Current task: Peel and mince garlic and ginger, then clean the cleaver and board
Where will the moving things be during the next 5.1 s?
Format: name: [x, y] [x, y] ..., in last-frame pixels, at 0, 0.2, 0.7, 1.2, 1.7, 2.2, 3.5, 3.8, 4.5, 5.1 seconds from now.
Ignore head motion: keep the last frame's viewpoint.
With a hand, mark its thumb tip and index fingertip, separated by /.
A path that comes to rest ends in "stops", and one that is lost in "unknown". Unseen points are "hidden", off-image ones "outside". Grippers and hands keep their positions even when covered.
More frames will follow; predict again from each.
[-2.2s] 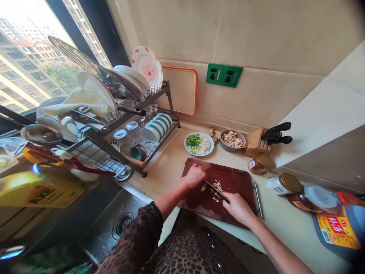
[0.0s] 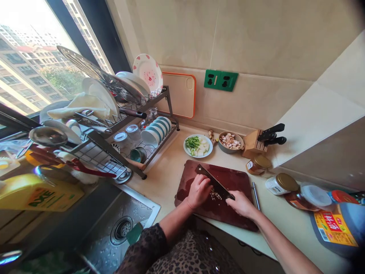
steel cleaver with black handle: [217, 185] [221, 185] [218, 188] [218, 193] [223, 183] [219, 186] [220, 185] [217, 188] stops
left hand: [211, 185]/[211, 181] [214, 188]/[215, 188] [203, 183]/[203, 184] [202, 183]/[201, 186] [203, 182]/[205, 183] [205, 178]/[204, 180] [205, 176]/[203, 179] [204, 176]/[202, 180] stops
right hand: [228, 200]/[227, 204] [227, 199]/[228, 201] [228, 194]/[220, 191] [227, 197]/[217, 191] [234, 197]/[228, 193] [229, 193]/[220, 190] [228, 194]/[220, 190] [224, 199]/[218, 196] stops

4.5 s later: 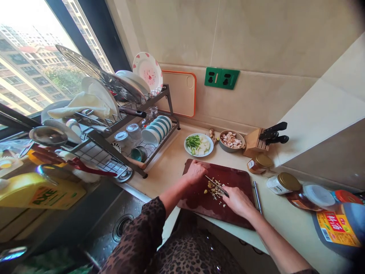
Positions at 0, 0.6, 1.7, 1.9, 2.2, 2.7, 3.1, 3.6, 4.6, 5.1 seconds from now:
steel cleaver with black handle: [217, 186] [217, 188] [217, 188] [217, 186] [213, 190] [227, 182] [225, 185] [219, 187] stops
left hand: [206, 173]/[203, 177] [205, 172]/[202, 177] [205, 176]/[203, 180] [204, 175]/[202, 179] [202, 175]/[200, 179] [199, 197]/[201, 193] [207, 183]/[210, 177] [204, 177]/[204, 181] [203, 179]/[201, 182] [205, 177]/[204, 181]
right hand: [224, 196]/[218, 194] [223, 197]/[217, 194] [228, 195]/[220, 190] [224, 197]/[219, 195] [219, 201]/[214, 197] [235, 197]/[230, 192] [235, 198]/[228, 193] [229, 192]/[221, 188] [224, 200]/[217, 195] [227, 196]/[220, 191]

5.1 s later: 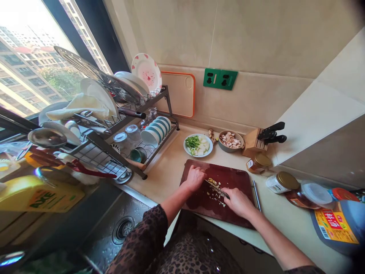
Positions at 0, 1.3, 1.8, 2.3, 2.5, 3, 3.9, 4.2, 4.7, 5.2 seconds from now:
left hand: [205, 177]/[204, 181] [207, 174]/[205, 178] [206, 175]/[203, 179] [209, 175]/[207, 179] [207, 174]/[205, 178] [205, 175]/[202, 180] [207, 176]/[205, 179] [206, 176]/[203, 180] [201, 185]/[199, 188] [205, 181]/[203, 184]
right hand: [227, 196]/[220, 191] [227, 197]/[221, 192] [225, 200]/[219, 195] [229, 197]/[223, 193] [226, 198]/[221, 196] [223, 201]/[217, 195] [227, 198]/[222, 194] [224, 202]/[218, 195] [226, 205]/[218, 198] [228, 201]/[219, 194]

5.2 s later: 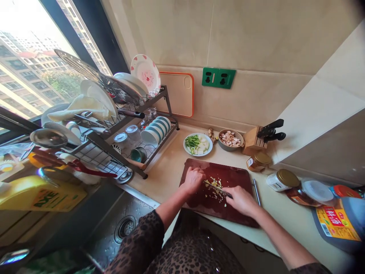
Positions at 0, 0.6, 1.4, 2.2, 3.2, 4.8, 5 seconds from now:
steel cleaver with black handle: [218, 189] [217, 187] [218, 189] [223, 184] [222, 187] [233, 198] [238, 195]
left hand: [204, 180]/[202, 183] [204, 178]/[203, 180] [206, 177]/[205, 180] [208, 174]/[207, 178] [208, 176]/[207, 180] [217, 168]/[218, 169] [217, 173]/[216, 176]
right hand: [228, 199]/[219, 193] [225, 199]/[218, 194] [228, 197]/[220, 191] [231, 194]/[224, 190] [230, 196]/[223, 191] [231, 215]/[238, 220] [239, 211]/[245, 221]

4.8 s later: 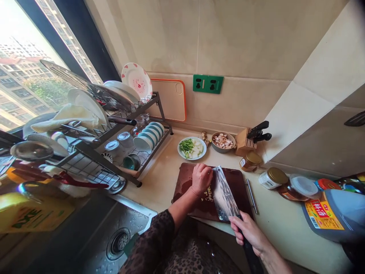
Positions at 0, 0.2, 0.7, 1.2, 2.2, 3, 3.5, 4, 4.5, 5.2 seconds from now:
steel cleaver with black handle: [227, 199] [232, 196] [224, 181] [230, 187] [236, 220] [221, 206] [228, 201] [238, 207] [224, 207] [224, 212]
minced garlic and ginger: [209, 194] [209, 194] [209, 194] [209, 194] [220, 194] [219, 188] [223, 185] [234, 191] [221, 193] [219, 195]
left hand: [211, 171]/[212, 172] [211, 176]/[210, 179] [205, 166]/[216, 175] unknown
right hand: [226, 216]/[233, 222] [234, 212]/[240, 222] [224, 191]/[230, 201] [238, 202]/[234, 195] [237, 236]/[241, 248] [220, 218]/[223, 224] [231, 213]/[231, 217] [238, 218]/[241, 226] [224, 215]/[228, 222] [226, 223]/[228, 232]

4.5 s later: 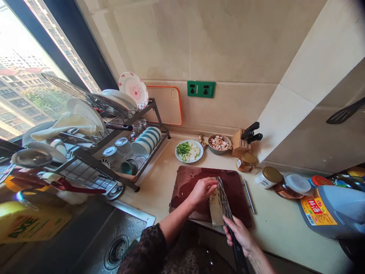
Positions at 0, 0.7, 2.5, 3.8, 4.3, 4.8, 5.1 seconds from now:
steel cleaver with black handle: [221, 207] [221, 213] hidden [216, 166] [188, 198] [138, 254] outside
minced garlic and ginger: [215, 193] [214, 195] [196, 147] [193, 148] [193, 148] hidden hidden
left hand: [217, 185]/[221, 185] [191, 199]/[195, 195] [211, 160]/[212, 152] [192, 141]/[193, 143] [153, 179]/[162, 190] outside outside
right hand: [221, 216]/[225, 222] [223, 223]/[226, 232] unknown

